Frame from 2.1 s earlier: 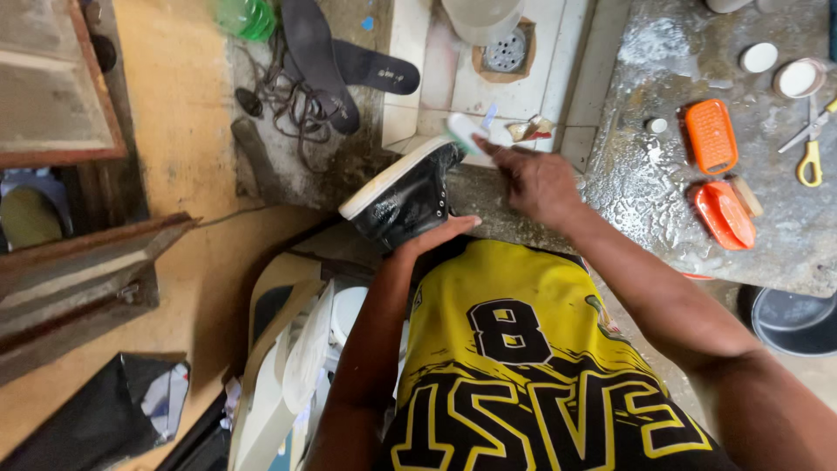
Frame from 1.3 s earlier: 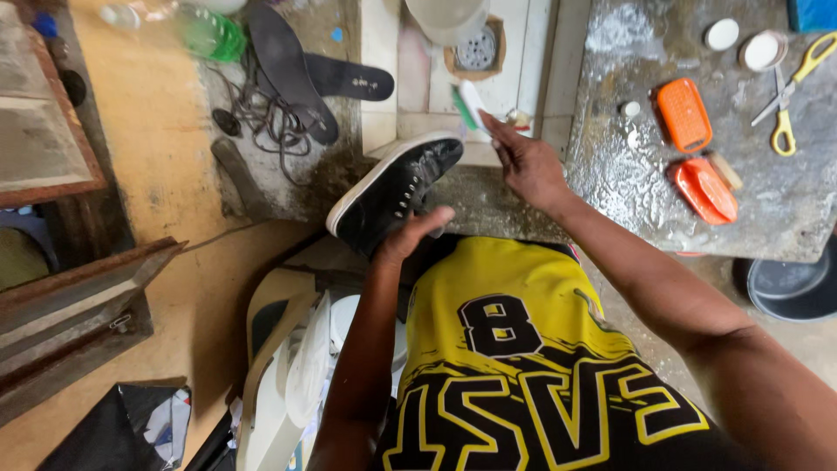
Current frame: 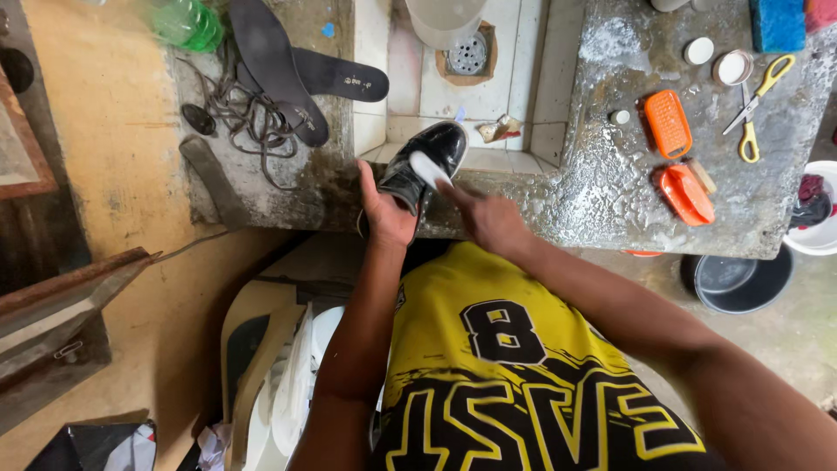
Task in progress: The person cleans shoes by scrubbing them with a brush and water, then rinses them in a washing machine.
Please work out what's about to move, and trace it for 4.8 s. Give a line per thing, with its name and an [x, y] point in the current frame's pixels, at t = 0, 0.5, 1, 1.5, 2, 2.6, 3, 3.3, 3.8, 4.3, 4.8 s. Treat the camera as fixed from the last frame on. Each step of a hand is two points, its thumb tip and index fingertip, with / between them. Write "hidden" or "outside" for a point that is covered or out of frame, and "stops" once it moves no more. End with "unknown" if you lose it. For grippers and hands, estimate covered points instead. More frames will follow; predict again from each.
white and green scrub brush: [437, 178] [447, 62] [439, 168] [434, 188] [431, 162] [421, 186] [465, 7] [488, 15] [410, 166] [467, 136] [410, 193]
left hand: [358, 166]/[400, 150] [352, 159]/[397, 148] [352, 156]/[399, 141] [350, 163]/[404, 151] [372, 160]/[406, 150] [350, 158]/[406, 144] [398, 183]/[398, 200] [391, 185]/[396, 177] [397, 185]/[400, 162] [392, 181]/[401, 163] [374, 164]/[389, 161]
right hand: [462, 211]/[437, 172] [478, 102]/[460, 74] [487, 194]/[460, 162] [461, 218]/[432, 185] [467, 192]/[433, 157] [470, 211]/[429, 192] [485, 49]/[477, 10] [498, 47]/[494, 39] [428, 168]/[436, 165] [496, 143]/[509, 137] [435, 186]/[436, 190]

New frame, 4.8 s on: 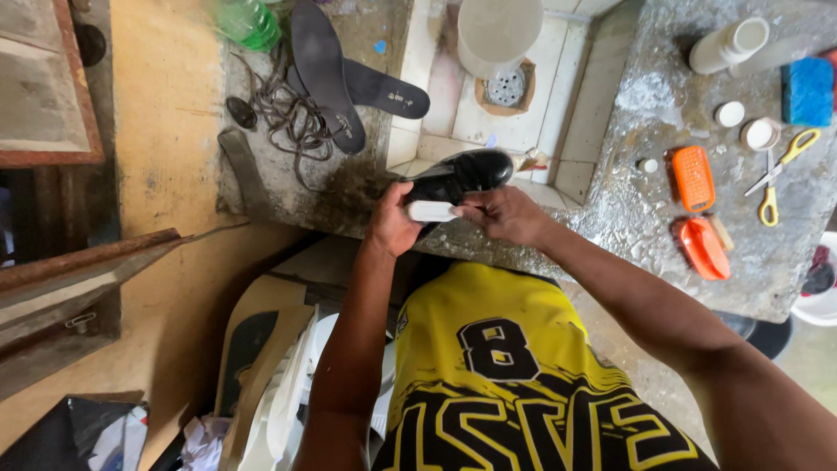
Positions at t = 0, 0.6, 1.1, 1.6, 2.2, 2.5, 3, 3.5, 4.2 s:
black high-top sneaker with white sole: [452, 181] [453, 185] [449, 180] [441, 178] [447, 173] [460, 171] [458, 179] [436, 184] [448, 197]
white and green scrub brush: [441, 211] [507, 169] [514, 174] [458, 193] [464, 181] [461, 186] [534, 141] [556, 150] [547, 169]
left hand: [407, 179]/[420, 177] [414, 177]/[439, 174] [435, 193]/[442, 189] [425, 176]/[440, 177] [366, 164]/[439, 161] [378, 160]/[448, 159] [394, 158]/[444, 163] [460, 197]/[461, 182] [497, 227]/[486, 198]
right hand: [467, 207]/[466, 211] [531, 176]/[529, 172] [531, 179]/[528, 180] [480, 178]/[484, 183] [486, 198]/[482, 200] [480, 201]/[482, 205] [550, 172]/[551, 169] [565, 183]/[554, 188] [558, 190]/[557, 192]

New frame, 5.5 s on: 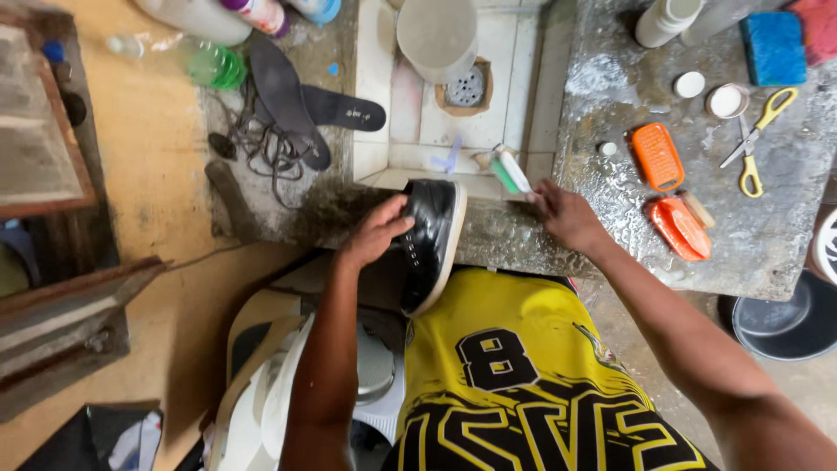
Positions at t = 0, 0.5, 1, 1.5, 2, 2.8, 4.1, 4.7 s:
black high-top sneaker with white sole: [430, 241] [410, 172] [397, 156] [386, 183] [398, 178] [408, 175] [404, 189] [421, 206]
white and green scrub brush: [514, 175] [559, 218] [575, 198] [560, 184] [578, 185] [574, 179] [505, 90] [510, 153]
left hand: [413, 219]/[421, 205] [382, 196]/[387, 159] [301, 151]/[325, 118] [309, 171]/[326, 150] [326, 160]/[342, 142] [328, 157]/[347, 135] [416, 179]/[408, 146] [407, 223]/[409, 182]
right hand: [531, 193]/[539, 192] [572, 242]/[577, 235] [590, 227]/[589, 212] [580, 213]/[577, 198] [593, 214]/[593, 200] [592, 210]/[589, 195] [517, 127]/[508, 95] [527, 184]/[511, 150]

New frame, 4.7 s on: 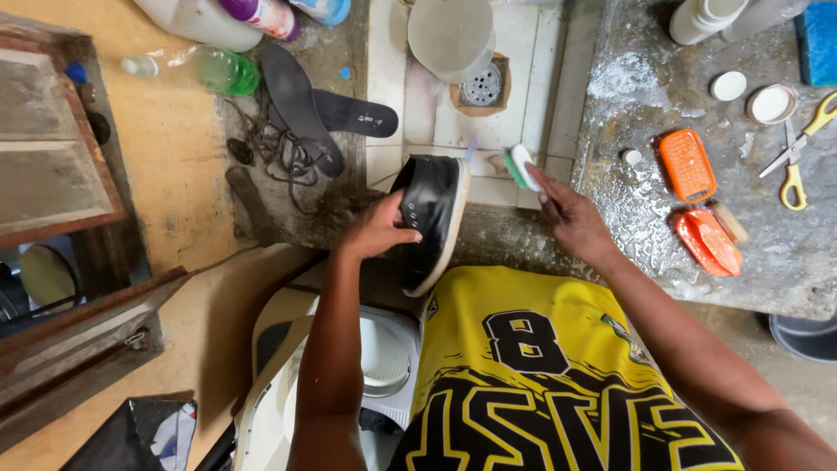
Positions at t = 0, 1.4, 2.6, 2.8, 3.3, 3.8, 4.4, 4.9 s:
black high-top sneaker with white sole: [433, 220] [433, 216] [434, 196] [455, 202] [433, 213] [448, 200] [456, 204] [445, 228]
white and green scrub brush: [526, 171] [458, 167] [491, 152] [509, 153] [461, 66] [498, 106] [502, 164] [445, 204]
left hand: [418, 237]/[422, 194] [439, 225]/[435, 183] [462, 229]/[436, 197] [471, 240]/[467, 208] [427, 261]/[428, 234] [396, 202]/[433, 183] [412, 184]/[451, 186] [433, 253]/[435, 234]
right hand: [542, 204]/[527, 169] [504, 189]/[479, 152] [533, 181]/[506, 140] [552, 191]/[514, 156] [491, 95]/[471, 56] [539, 144]/[510, 114] [529, 196]/[508, 172] [489, 230]/[462, 207]

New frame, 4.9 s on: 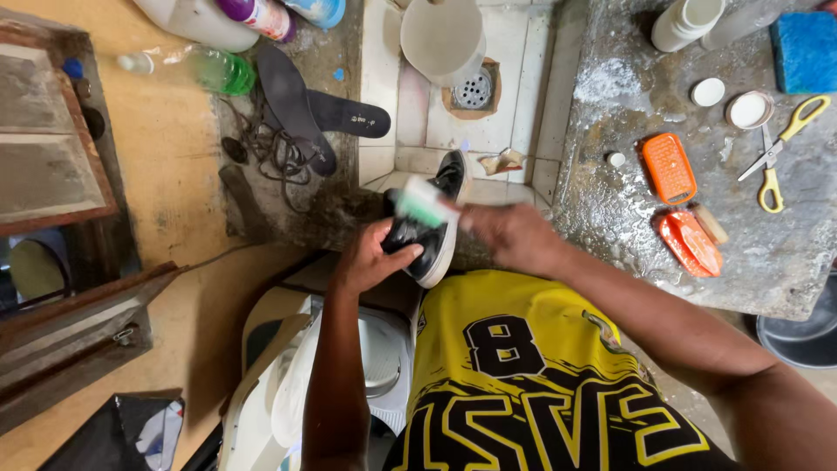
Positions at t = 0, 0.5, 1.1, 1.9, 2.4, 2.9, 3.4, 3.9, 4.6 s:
black high-top sneaker with white sole: [429, 226] [416, 231] [422, 236] [475, 266] [495, 234] [422, 215] [418, 207] [436, 188] [462, 202]
white and green scrub brush: [430, 204] [444, 193] [415, 221] [575, 246] [583, 241] [599, 250] stops
small clear plastic bottle: [739, 24] [739, 24] [739, 24] [739, 24] [739, 24] [739, 24] [739, 24] [740, 29] [614, 160]
left hand: [418, 251]/[419, 232] [402, 269]/[407, 243] [371, 244]/[401, 233] [386, 249]/[406, 261] [454, 227]/[422, 237] [404, 212]/[407, 212] [392, 217]/[399, 212] [427, 218]/[430, 220] [440, 231]/[446, 231]
right hand: [472, 228]/[445, 205] [486, 224]/[453, 199] [464, 247]/[438, 214] [581, 280]/[583, 252] [594, 284]/[603, 252] [653, 126]/[688, 95] [697, 82]/[775, 37] [723, 36]/[743, 19] [589, 163]/[606, 136]

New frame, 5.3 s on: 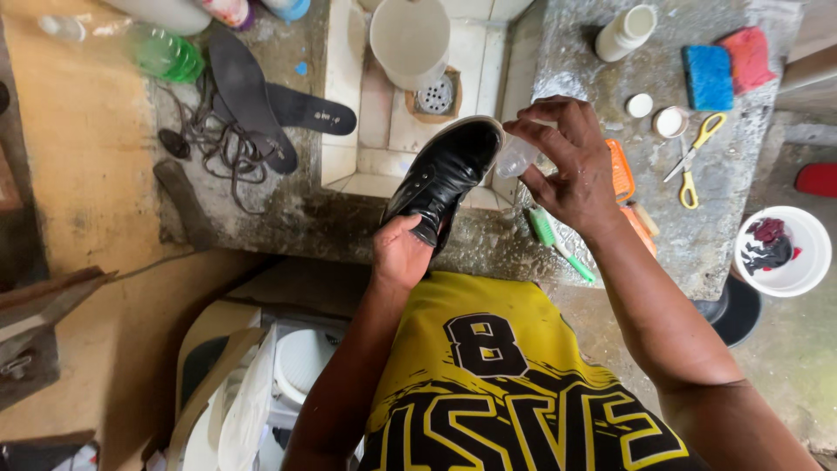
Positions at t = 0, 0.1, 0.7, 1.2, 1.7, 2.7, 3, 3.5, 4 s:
black high-top sneaker with white sole: [442, 181] [448, 177] [471, 167] [492, 151] [521, 145] [417, 202] [418, 194] [415, 202] [408, 204]
white and green scrub brush: [555, 243] [555, 243] [555, 243] [555, 243] [555, 243] [555, 243] [555, 243] [543, 240] [421, 45]
small clear plastic bottle: [518, 154] [524, 147] [553, 117] [576, 91] [621, 85] [677, 49] [664, 46] stops
left hand: [413, 219]/[428, 184] [419, 213]/[435, 178] [439, 192]/[464, 164] [458, 180]/[482, 152] [479, 170]/[503, 142] [386, 216]/[404, 199] [387, 214]/[407, 191] [364, 196]/[408, 191] [357, 197]/[397, 187]
right hand: [510, 164]/[513, 126] [511, 154]/[517, 116] [541, 118]/[546, 83] [566, 100]/[566, 54] [590, 100]/[612, 48] [655, 52]/[680, 37] [665, 58]/[717, 22] [552, 252]/[558, 241] [436, 64]/[422, 17]

